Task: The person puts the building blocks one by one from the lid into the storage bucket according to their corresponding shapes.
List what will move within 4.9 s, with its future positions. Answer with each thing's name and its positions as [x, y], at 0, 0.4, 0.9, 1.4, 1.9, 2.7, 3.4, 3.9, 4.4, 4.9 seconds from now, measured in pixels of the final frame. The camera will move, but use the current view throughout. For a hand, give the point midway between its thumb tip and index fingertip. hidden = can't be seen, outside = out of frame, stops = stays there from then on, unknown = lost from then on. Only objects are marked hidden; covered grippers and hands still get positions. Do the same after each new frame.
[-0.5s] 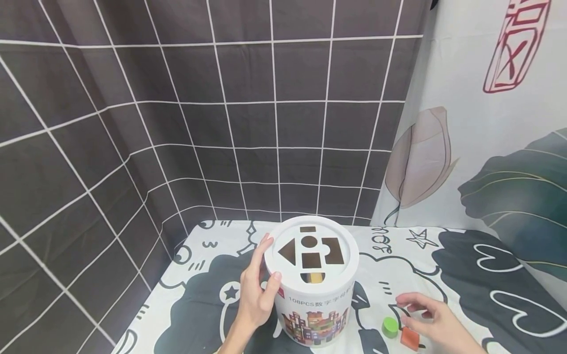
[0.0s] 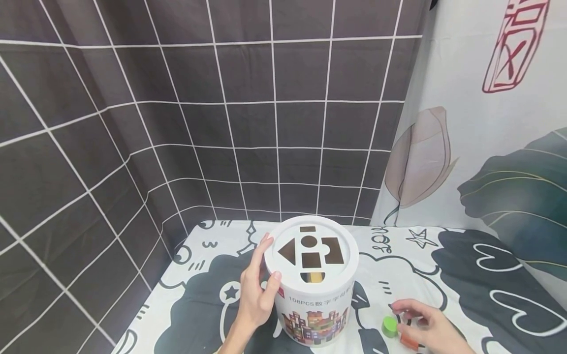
green cylinder block: [389, 325] [389, 325] [389, 325] [390, 325] [391, 326] [398, 290] [391, 264] [385, 251] [376, 239] [360, 231]
right hand: [400, 319] [397, 324] [395, 326] [395, 328] [396, 327] [403, 290] [395, 262] [390, 249] [380, 238] [366, 231]

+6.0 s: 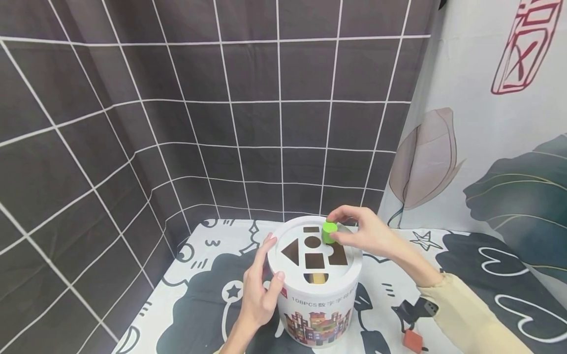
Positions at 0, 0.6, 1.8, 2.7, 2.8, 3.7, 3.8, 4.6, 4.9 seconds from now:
green cylinder block: [330, 232] [317, 233] hidden hidden hidden hidden hidden hidden hidden
right hand: [334, 231] [321, 233] [350, 230] [405, 276] [407, 282] [421, 320] [421, 321] [420, 336] [418, 338]

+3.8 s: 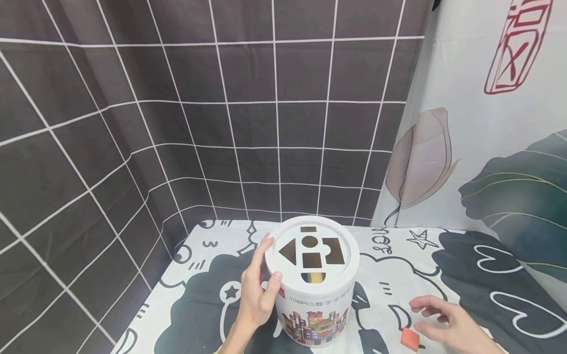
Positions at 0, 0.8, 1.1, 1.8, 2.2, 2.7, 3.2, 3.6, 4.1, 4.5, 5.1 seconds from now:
orange cube block: [410, 339] [410, 339] [410, 339] [410, 338] [410, 338] [410, 338] [412, 323] [409, 305] [402, 283] [395, 268] [377, 250]
right hand: [418, 319] [417, 334] [415, 336] [415, 340] [415, 341] [413, 338] [414, 326] [412, 308] [406, 285] [398, 271] [380, 251]

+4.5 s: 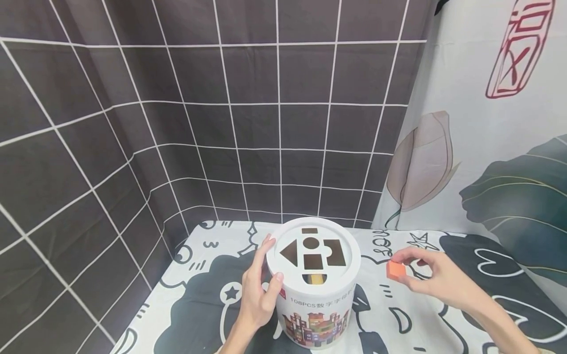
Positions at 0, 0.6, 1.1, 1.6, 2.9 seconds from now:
orange cube block: [396, 270] [378, 252] [354, 248] [337, 248] hidden
right hand: [399, 273] [382, 253] [360, 249] [345, 249] [317, 257]

